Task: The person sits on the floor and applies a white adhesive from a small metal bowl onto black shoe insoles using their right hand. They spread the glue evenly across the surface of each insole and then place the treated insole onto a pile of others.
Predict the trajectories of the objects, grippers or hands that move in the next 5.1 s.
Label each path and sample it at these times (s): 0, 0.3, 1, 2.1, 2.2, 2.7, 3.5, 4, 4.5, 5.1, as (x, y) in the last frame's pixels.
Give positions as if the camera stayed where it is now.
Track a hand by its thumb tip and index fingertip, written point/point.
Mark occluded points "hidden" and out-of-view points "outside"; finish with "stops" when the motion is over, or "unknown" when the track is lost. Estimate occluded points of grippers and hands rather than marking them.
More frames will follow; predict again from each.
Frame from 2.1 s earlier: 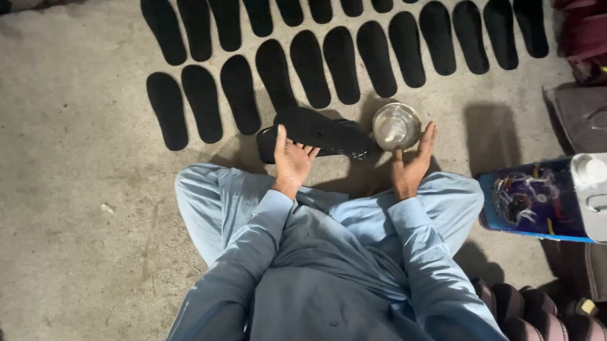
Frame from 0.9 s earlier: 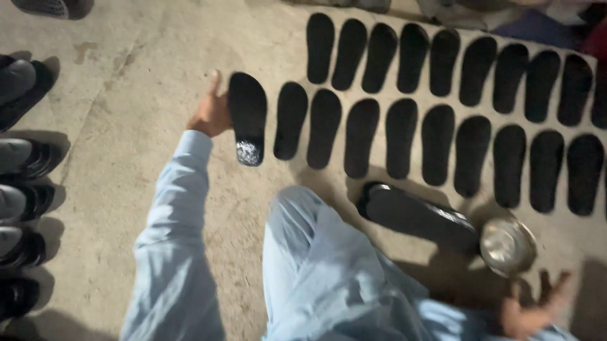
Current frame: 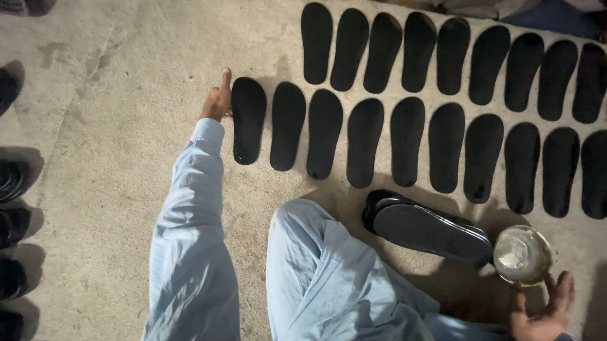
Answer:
left hand: (229, 69)/(223, 92) (255, 79)/(258, 95) (395, 229)/(385, 210) (395, 224)/(385, 216) (397, 225)/(387, 216) (400, 226)/(391, 217) (392, 220)/(386, 214) (374, 211)/(375, 211) (350, 202)/(373, 214) (368, 216)/(376, 212)
right hand: (518, 291)/(568, 276) (514, 290)/(545, 268) (481, 274)/(520, 253) (502, 309)/(504, 278) (509, 297)/(534, 266) (477, 281)/(497, 262) (462, 256)/(461, 231) (415, 240)/(419, 211) (400, 257)/(385, 212) (505, 296)/(541, 264)

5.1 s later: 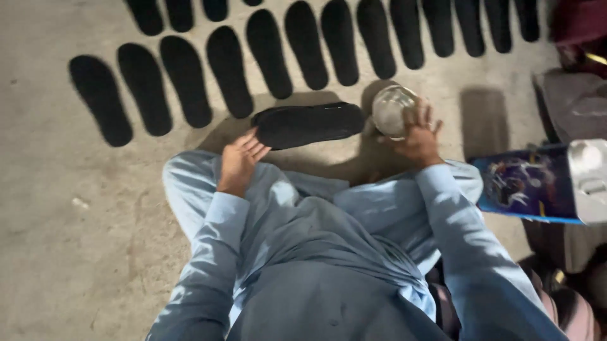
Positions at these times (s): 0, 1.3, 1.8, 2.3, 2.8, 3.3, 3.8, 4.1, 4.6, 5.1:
right hand: (387, 148)/(403, 108) (362, 152)/(362, 116) (362, 147)/(363, 115) (360, 163)/(353, 128) (306, 179)/(297, 148) (318, 160)/(315, 126) (289, 173)/(285, 149) (376, 143)/(397, 111) (393, 143)/(403, 119) (312, 152)/(304, 124)

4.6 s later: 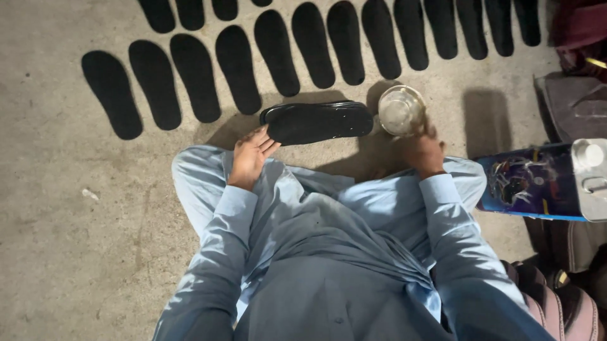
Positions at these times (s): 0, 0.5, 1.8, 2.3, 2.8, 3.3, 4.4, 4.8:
left hand: (268, 128)/(270, 125) (257, 126)/(268, 125) (231, 132)/(251, 133) (224, 133)/(242, 131) (230, 132)/(246, 131) (241, 131)/(256, 133) (251, 132)/(266, 136) (250, 131)/(266, 136)
right hand: (399, 140)/(409, 117) (320, 147)/(313, 120) (295, 138)/(281, 111) (286, 144)/(268, 123) (320, 162)/(293, 126) (299, 147)/(283, 126) (343, 143)/(341, 119) (354, 141)/(347, 110)

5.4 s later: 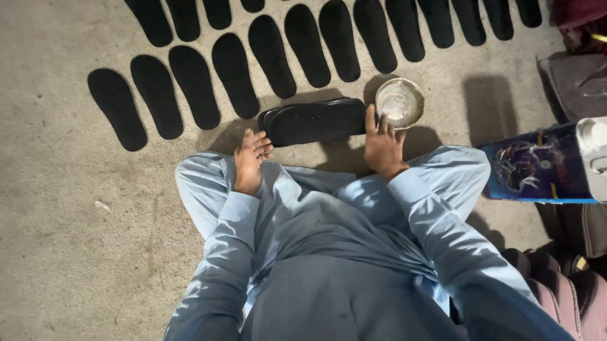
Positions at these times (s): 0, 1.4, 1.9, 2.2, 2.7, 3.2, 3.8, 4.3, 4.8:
black insole: (316, 123) (316, 123) (316, 123) (316, 123) (316, 123) (316, 123) (317, 122) (322, 114) (250, 96)
left hand: (249, 130)/(265, 134) (254, 128)/(265, 130) (254, 128)/(266, 130) (253, 128)/(265, 130) (252, 129)/(265, 130) (257, 132)/(265, 137) (259, 128)/(266, 131) (278, 113)/(291, 107) (182, 101)/(219, 84)
right hand: (373, 141)/(372, 105) (373, 139)/(358, 101) (369, 126)/(367, 98) (369, 141)/(355, 118) (333, 162)/(318, 137) (378, 131)/(385, 87) (381, 133)/(387, 88) (382, 138)/(391, 94) (383, 133)/(403, 82)

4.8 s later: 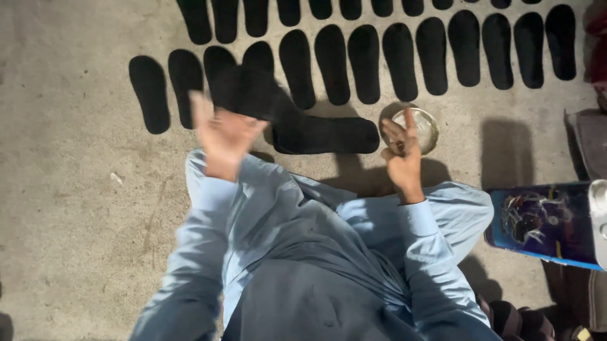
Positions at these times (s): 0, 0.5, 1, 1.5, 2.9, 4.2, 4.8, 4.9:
black insole: (258, 97) (56, 153) (72, 111) (86, 93) (109, 105) stops
left hand: (194, 90)/(232, 82) outside/(27, 139) outside/(59, 82) (14, 53)/(70, 64) (285, 133)/(276, 125) (289, 140)/(280, 128) (278, 131)/(278, 130) (277, 131)/(277, 130)
right hand: (385, 155)/(411, 109) (389, 133)/(392, 113) (395, 121)/(401, 104) (301, 140)/(299, 94) (397, 146)/(406, 107) (401, 169)/(415, 126) (414, 154)/(426, 139) (417, 156)/(429, 137)

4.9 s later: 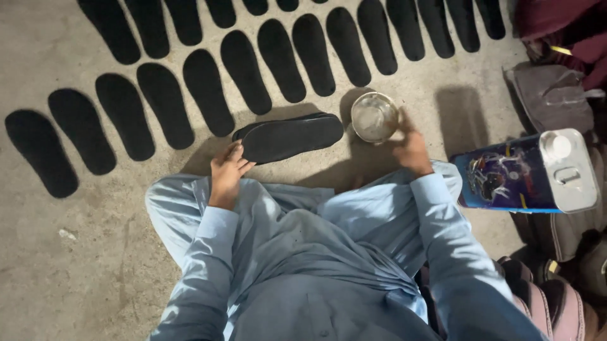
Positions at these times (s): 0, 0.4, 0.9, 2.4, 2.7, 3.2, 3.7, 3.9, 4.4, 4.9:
left hand: (243, 144)/(242, 141) (241, 145)/(241, 141) (240, 146)/(241, 142) (238, 147)/(238, 145) (226, 149)/(228, 148) (207, 154)/(212, 154) (228, 153)/(232, 151) (229, 151)/(236, 153) (222, 149)/(238, 151) (218, 146)/(238, 148)
right hand: (386, 138)/(393, 118) (356, 148)/(348, 122) (340, 149)/(334, 124) (283, 147)/(271, 122) (268, 150)/(249, 128) (257, 173)/(233, 164) (359, 148)/(367, 110) (355, 145)/(367, 132) (375, 148)/(374, 117) (333, 160)/(331, 124)

